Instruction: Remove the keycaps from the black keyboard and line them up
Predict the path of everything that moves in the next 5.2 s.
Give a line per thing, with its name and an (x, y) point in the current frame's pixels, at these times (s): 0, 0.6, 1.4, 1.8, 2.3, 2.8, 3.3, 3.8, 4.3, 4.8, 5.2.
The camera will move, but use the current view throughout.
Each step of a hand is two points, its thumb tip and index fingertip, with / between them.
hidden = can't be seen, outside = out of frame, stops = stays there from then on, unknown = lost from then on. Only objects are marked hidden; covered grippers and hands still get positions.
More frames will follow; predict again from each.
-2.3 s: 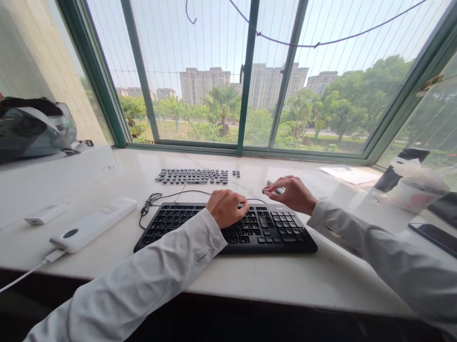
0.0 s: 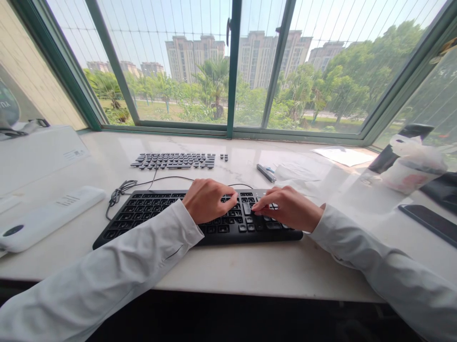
left hand: (235, 195)/(232, 199) (242, 214)/(252, 213) (242, 219)/(255, 219) (242, 220)/(256, 220) (243, 220)/(253, 221) (244, 217)/(255, 218) (238, 196)/(243, 197) (236, 195)/(236, 197) (225, 187)/(221, 192) stops
right hand: (256, 212)/(253, 213) (258, 210)/(255, 213) (263, 217)/(256, 216) (264, 220)/(260, 221) (262, 220)/(259, 221) (265, 210)/(256, 209) (263, 216)/(255, 214) (264, 212)/(254, 210) (252, 169)/(254, 173) (228, 163)/(231, 158) (227, 159)/(231, 161)

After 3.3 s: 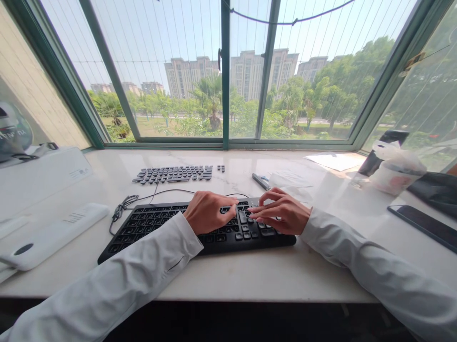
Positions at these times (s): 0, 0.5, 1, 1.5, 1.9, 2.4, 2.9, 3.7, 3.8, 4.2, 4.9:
black keycap: (223, 170) (223, 170) (223, 170) (223, 170) (223, 170) (245, 187) (249, 201) (249, 209) (248, 209) (250, 209) (251, 214)
left hand: (234, 205)/(239, 206) (232, 205)/(233, 207) (222, 198)/(218, 202) (221, 195)/(218, 200) (221, 196)/(218, 200) (220, 194)/(217, 200) (230, 196)/(231, 198) (245, 211)/(248, 212) (245, 212)/(247, 213) (244, 212)/(244, 215) (238, 214)/(245, 213)
right hand: (258, 224)/(251, 222) (258, 219)/(250, 218) (247, 179)/(250, 182) (226, 174)/(228, 169) (225, 170)/(228, 172) (247, 187)/(250, 190) (251, 204)/(252, 205) (251, 210)/(251, 212) (252, 210)/(252, 212) (253, 211)/(255, 215) (256, 218)/(255, 222)

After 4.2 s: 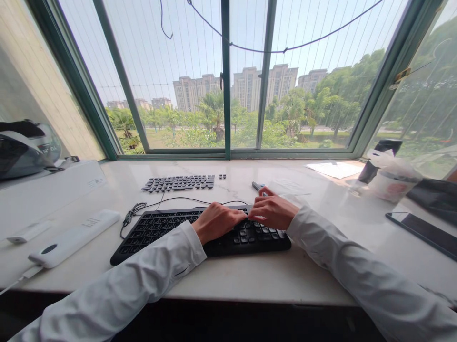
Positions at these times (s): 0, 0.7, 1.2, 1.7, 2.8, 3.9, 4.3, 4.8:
left hand: (241, 219)/(243, 222) (237, 220)/(243, 220) (237, 221)/(243, 219) (239, 220)/(242, 220) (237, 227)/(243, 223) (232, 218)/(237, 219) (228, 214)/(234, 212) (217, 203)/(223, 201)
right hand: (250, 218)/(253, 221) (253, 224)/(253, 228) (253, 225)/(252, 228) (247, 220)/(246, 220) (252, 227)/(250, 226) unknown

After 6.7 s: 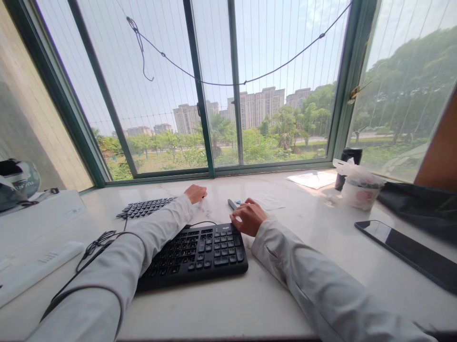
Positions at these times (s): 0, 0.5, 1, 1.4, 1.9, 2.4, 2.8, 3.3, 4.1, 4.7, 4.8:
black keycap: hidden (204, 196) hidden hidden hidden (203, 192) (208, 202) (211, 228) (211, 234) stops
left hand: (201, 197)/(203, 198) (201, 195)/(204, 197) (203, 194)/(203, 198) (204, 194)/(202, 198) (203, 193)/(202, 197) (204, 188)/(205, 189) (207, 202)/(209, 201) (210, 232)/(211, 230) stops
right hand: (232, 216)/(237, 223) (232, 215)/(237, 223) (231, 216)/(236, 223) (232, 216)/(237, 224) (231, 217)/(236, 224) (232, 216)/(237, 223) (231, 216)/(236, 224) (217, 227)/(219, 231) (211, 237)/(212, 235) stops

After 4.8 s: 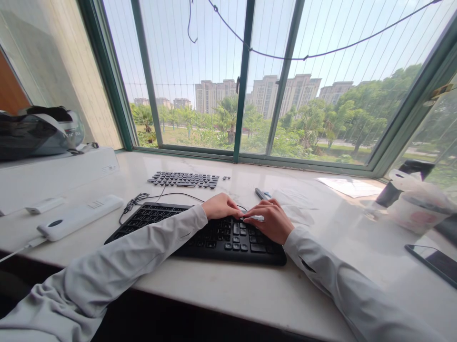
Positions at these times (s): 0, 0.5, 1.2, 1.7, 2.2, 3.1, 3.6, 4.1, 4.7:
right hand: (244, 221)/(243, 219) (245, 219)/(245, 221) (244, 219)/(243, 220) (245, 220)/(243, 222) (244, 220)/(243, 219) (244, 221)/(243, 220) (246, 224)/(247, 231) stops

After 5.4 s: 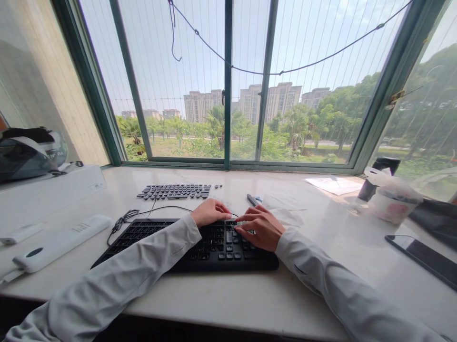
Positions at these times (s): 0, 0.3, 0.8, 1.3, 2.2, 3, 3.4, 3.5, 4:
black keycap: (216, 187) (216, 187) (216, 187) (219, 193) (226, 209) (228, 226) stops
left hand: (234, 219)/(230, 218) (222, 209)/(219, 209) (215, 192)/(211, 188) (219, 189)/(214, 186) (226, 214)/(225, 209) (227, 228)/(229, 227) stops
right hand: (237, 229)/(238, 234) (236, 231)/(237, 235) (245, 219)/(249, 226) (244, 220)/(250, 226) (242, 222)/(246, 228) (239, 226)/(243, 233) (237, 231)/(231, 229) stops

